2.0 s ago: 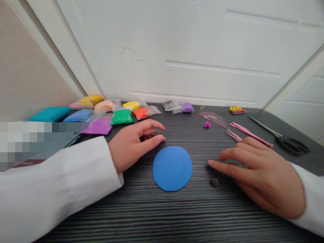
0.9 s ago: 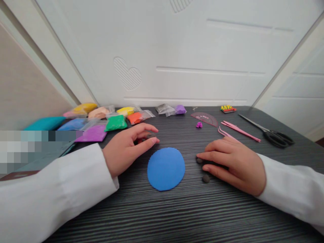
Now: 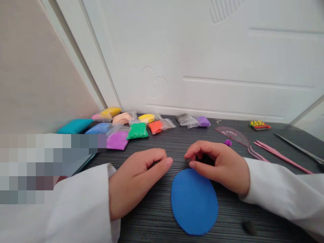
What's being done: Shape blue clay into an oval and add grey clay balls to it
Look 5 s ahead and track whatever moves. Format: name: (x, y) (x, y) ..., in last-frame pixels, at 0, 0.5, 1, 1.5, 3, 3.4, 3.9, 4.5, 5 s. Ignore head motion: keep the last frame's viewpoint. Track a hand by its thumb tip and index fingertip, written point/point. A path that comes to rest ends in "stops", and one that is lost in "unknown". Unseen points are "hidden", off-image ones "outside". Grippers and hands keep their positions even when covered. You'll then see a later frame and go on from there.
small grey clay ball: (188, 161) (187, 166) (191, 160) (190, 159) (190, 153) (188, 162) (187, 166) (187, 168) (187, 169)
left hand: (171, 158)/(157, 175) (168, 162)/(158, 181) (169, 162)/(159, 180) (167, 163)/(158, 181) (169, 157)/(170, 157) (171, 162)/(172, 162) (171, 167)/(172, 170) stops
right hand: (192, 165)/(185, 160) (193, 167)/(181, 167) (195, 163)/(191, 161) (194, 160)/(186, 155) (187, 156)/(185, 150) (191, 166)/(185, 161) (191, 166)/(182, 165) (191, 169)/(184, 168) (190, 169)/(183, 169)

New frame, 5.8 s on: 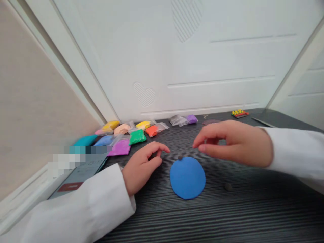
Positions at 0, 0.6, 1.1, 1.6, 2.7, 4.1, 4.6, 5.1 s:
small grey clay ball: (228, 186) hidden hidden hidden hidden (228, 172) (229, 173) (231, 174)
right hand: (202, 151)/(196, 153) (241, 189)/(223, 183) (253, 228)/(227, 187) (254, 233)/(221, 184) (253, 214)/(226, 176) (243, 180)/(224, 174) (246, 211)/(222, 176) (245, 203)/(225, 173)

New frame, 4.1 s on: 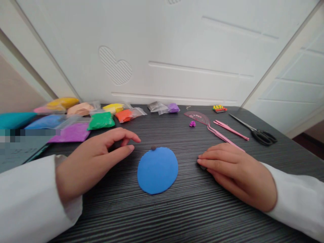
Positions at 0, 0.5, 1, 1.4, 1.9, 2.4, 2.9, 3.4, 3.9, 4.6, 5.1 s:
small grey clay ball: (201, 165) (202, 166) (203, 167) (205, 175) hidden hidden hidden hidden (200, 198) (198, 199) (200, 190)
right hand: (214, 173)/(198, 168) (213, 203)/(195, 169) (213, 195)/(198, 166) (217, 208)/(199, 175) (223, 235)/(198, 190) (225, 237)/(200, 194) (223, 242)/(197, 195) outside/(201, 208) outside/(195, 200) (220, 221)/(199, 189) (215, 217)/(198, 191)

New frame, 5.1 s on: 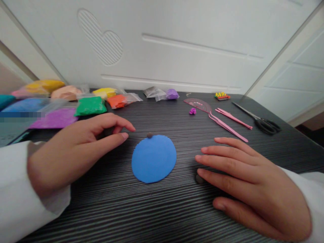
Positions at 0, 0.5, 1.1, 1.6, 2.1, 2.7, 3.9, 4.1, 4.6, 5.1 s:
small grey clay ball: (199, 179) (197, 197) (206, 181) (213, 195) (219, 177) (185, 150) (155, 123) (147, 125) (145, 129) (141, 141)
right hand: (215, 207)/(197, 180) outside/(194, 207) (218, 204)/(201, 173) (212, 201)/(206, 191) (218, 187)/(216, 175) (184, 155)/(183, 152) (158, 128)/(153, 114) (155, 130)/(145, 109) (156, 130)/(143, 111) (163, 121)/(152, 109)

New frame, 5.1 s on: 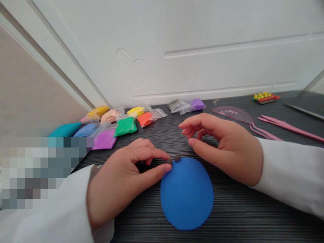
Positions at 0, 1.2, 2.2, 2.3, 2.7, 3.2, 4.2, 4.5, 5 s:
right hand: (193, 141)/(180, 129) (186, 156)/(177, 156) (186, 157)/(177, 158) (186, 156)/(177, 158) (186, 157)/(177, 158) (185, 157)/(177, 160) (184, 156)/(178, 158) (185, 156)/(178, 160) (185, 156)/(180, 161)

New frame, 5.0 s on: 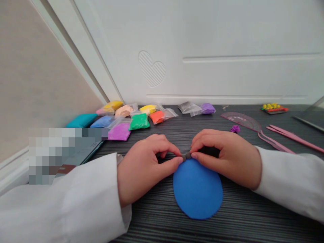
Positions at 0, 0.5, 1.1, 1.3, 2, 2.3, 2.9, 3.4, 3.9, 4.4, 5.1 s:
grey clay piece: hidden hidden (156, 126) (167, 125) (195, 123) (196, 124) (195, 125) (196, 125) (197, 128) (199, 132) hidden
left hand: (181, 159)/(182, 159) (165, 140)/(174, 127) (173, 123)/(166, 130) (177, 115)/(178, 122) (192, 118)/(195, 116) unknown
right hand: (196, 154)/(191, 158) (197, 148)/(193, 151) (198, 134)/(194, 135) (195, 126)/(193, 124) (196, 126)/(194, 118) (196, 126)/(195, 119) unknown

